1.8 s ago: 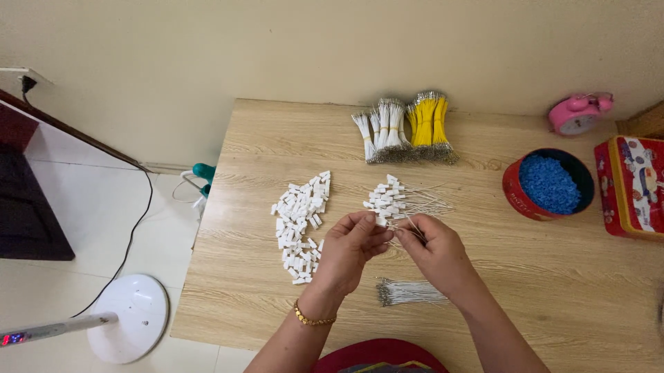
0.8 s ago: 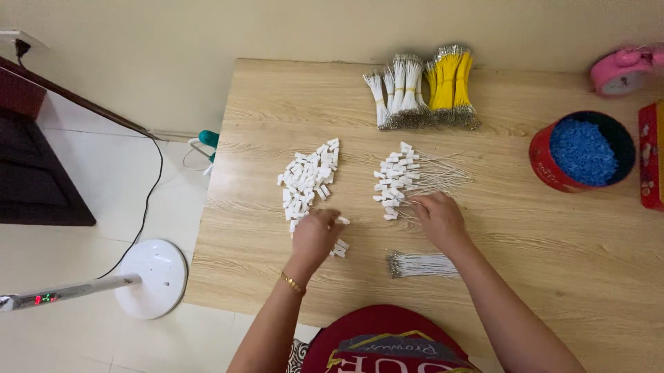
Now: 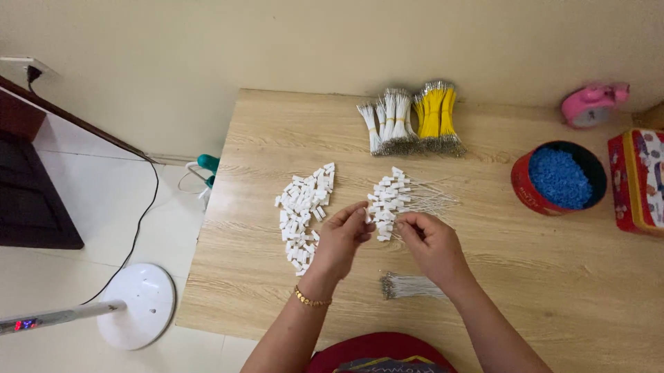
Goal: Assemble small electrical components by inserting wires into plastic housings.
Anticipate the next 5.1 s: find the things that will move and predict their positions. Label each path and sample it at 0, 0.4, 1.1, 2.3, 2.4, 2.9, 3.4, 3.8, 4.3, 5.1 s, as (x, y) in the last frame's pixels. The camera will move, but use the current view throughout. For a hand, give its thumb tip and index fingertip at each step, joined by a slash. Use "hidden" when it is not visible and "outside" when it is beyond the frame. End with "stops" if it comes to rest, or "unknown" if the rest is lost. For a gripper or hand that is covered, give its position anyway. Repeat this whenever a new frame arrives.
white plastic housing: (368, 217) (382, 217) (390, 216) hidden hidden hidden hidden hidden hidden hidden
small bunch of white wires: hidden hidden hidden hidden hidden (405, 251) (402, 251) (401, 252) (403, 236) (410, 231)
loose pile of white wires: (413, 286) (413, 286) (413, 286) (413, 286) (407, 274) (419, 289) (411, 292) stops
left hand: (362, 213)/(364, 205) (370, 212)/(375, 205) (377, 214)/(378, 210) (359, 261)/(357, 252) (363, 268)/(363, 258) (395, 295)/(402, 281) (358, 236)/(362, 223) (359, 234)/(355, 224) (340, 238)/(336, 233) (381, 230)/(388, 224)
right hand: (401, 229)/(396, 227) (403, 229)/(400, 227) (407, 225)/(404, 222) (408, 284)/(409, 266) (407, 287)/(410, 274) (412, 259)/(408, 261) (409, 257)/(401, 259) (405, 261)/(396, 256) (401, 243)/(402, 242) (401, 239)/(399, 236)

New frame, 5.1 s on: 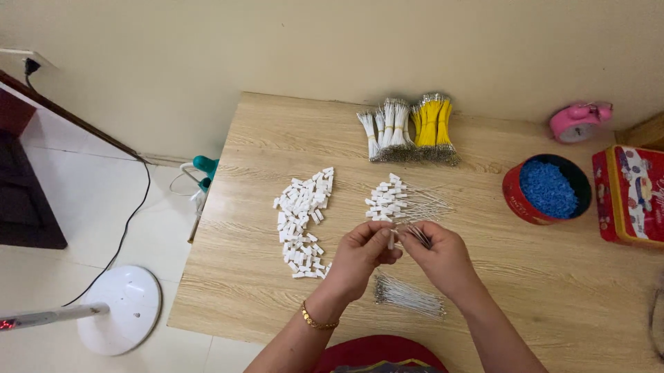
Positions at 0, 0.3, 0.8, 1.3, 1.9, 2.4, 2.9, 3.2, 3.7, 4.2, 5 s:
white plastic housing: (391, 240) (384, 224) (389, 230) (391, 229) (362, 238) stops
white plastic housing: hidden hidden hidden hidden hidden hidden hidden (365, 226) (386, 233) (390, 231) hidden
left hand: (385, 231)/(391, 226) (371, 219)/(379, 215) (376, 220)/(380, 229) (382, 219)/(380, 231) (349, 232)/(324, 210) (346, 238)/(335, 221) (344, 236)/(341, 233) (369, 236)/(365, 219) (389, 239)/(387, 224) (387, 236)/(385, 225) (339, 227)/(331, 213)
right hand: (404, 240)/(402, 237) (406, 245)/(403, 239) (399, 240)/(407, 237) (402, 237)/(402, 235) (409, 237)/(403, 233) (414, 229)/(413, 222) (404, 241)/(400, 236) (406, 241)/(407, 232) (407, 240)/(403, 233) (408, 241)/(403, 234) (402, 238)/(395, 232)

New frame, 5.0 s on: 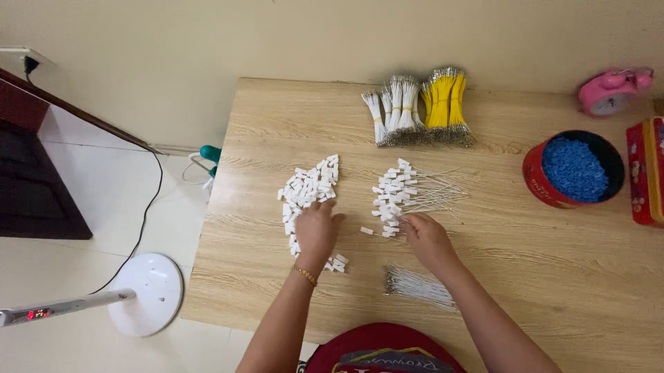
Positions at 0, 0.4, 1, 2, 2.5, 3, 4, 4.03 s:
small bunch of white wires: (409, 222) (419, 211) (415, 225) (416, 221) (404, 226) (414, 222) (410, 228) (410, 228)
left hand: (342, 217)/(334, 203) (331, 219)/(330, 212) (388, 223)/(389, 217) (386, 221)/(388, 217) (383, 224)/(384, 219) (351, 267)/(345, 249) (375, 211)/(377, 207) (375, 212)/(376, 208)
right hand: (407, 227)/(399, 222) (414, 219)/(413, 206) (402, 231)/(399, 222) (408, 229)/(403, 225) (402, 231)/(399, 232) (419, 228)/(408, 220) (403, 234)/(400, 228) (403, 234)/(400, 228)

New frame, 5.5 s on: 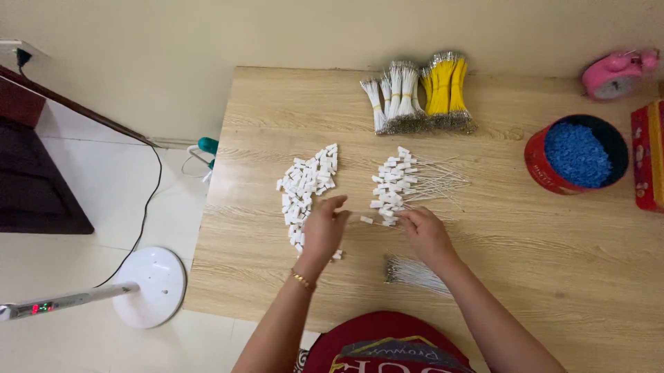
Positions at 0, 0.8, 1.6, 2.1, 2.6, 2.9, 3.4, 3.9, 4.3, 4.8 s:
small bunch of white wires: hidden hidden hidden hidden hidden hidden hidden (408, 235) (415, 226) (410, 220)
left hand: (350, 213)/(346, 198) (344, 260)/(342, 250) (379, 207)/(389, 210) (378, 206)/(386, 211) (374, 220)/(363, 206) (340, 245)/(338, 244) (331, 246)/(329, 247) (359, 237)/(365, 230) (388, 224)/(391, 221) (388, 218)/(394, 215)
right hand: (404, 222)/(398, 219) (407, 222)/(403, 216) (411, 222)/(406, 224) (407, 223)/(403, 221) (399, 211)/(398, 208) (411, 228)/(408, 221) (407, 267)/(414, 268) (412, 245)/(409, 240) (409, 232)/(406, 227) (400, 226)/(397, 225)

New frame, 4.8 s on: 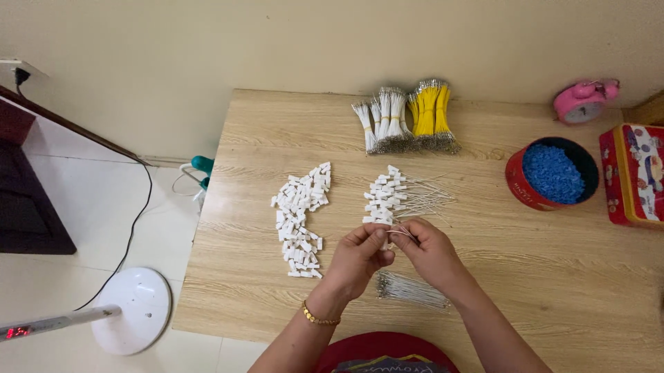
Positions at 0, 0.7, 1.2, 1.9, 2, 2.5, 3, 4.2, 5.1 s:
small bunch of white wires: (404, 233) (409, 226) (407, 226) (405, 232) (405, 229) (398, 233) hidden (419, 216) (407, 219)
left hand: (382, 231)/(387, 229) (371, 219)/(373, 204) (374, 222)/(374, 204) (382, 224)/(375, 212) (382, 221)/(374, 211) (382, 227)/(374, 219) (316, 238)/(312, 228) (345, 227)/(341, 220) (366, 215)/(375, 205)
right hand: (394, 238)/(391, 237) (403, 228)/(399, 227) (403, 233)/(399, 226) (401, 237)/(396, 234) (400, 235)/(398, 229) (394, 236)/(391, 240) (397, 242)/(387, 235) (406, 217)/(402, 217) (391, 233)/(390, 234)

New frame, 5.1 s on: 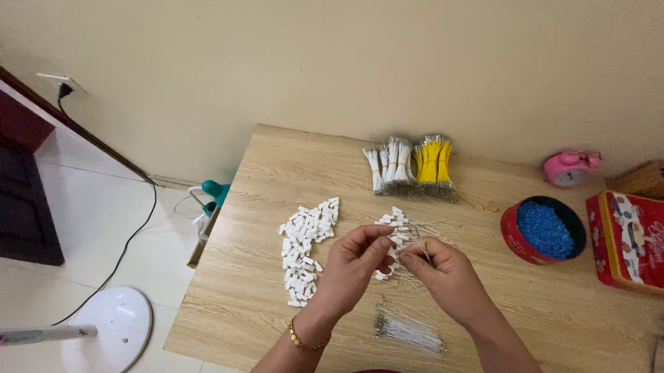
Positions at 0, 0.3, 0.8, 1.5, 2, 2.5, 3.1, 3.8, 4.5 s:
white plastic housing: hidden hidden hidden hidden hidden hidden hidden (389, 242) (393, 255)
small bunch of white wires: (420, 250) (422, 254) (422, 252) (416, 254) (398, 262) (406, 253) (411, 254) (419, 256) (411, 260)
left hand: (387, 242)/(394, 233) (395, 251)/(400, 251) (379, 232)/(385, 225) (385, 243)/(388, 236) (332, 263)/(332, 250) (360, 254)/(360, 249) (396, 253)/(399, 250) (378, 236)/(385, 234) (383, 250)/(382, 255)

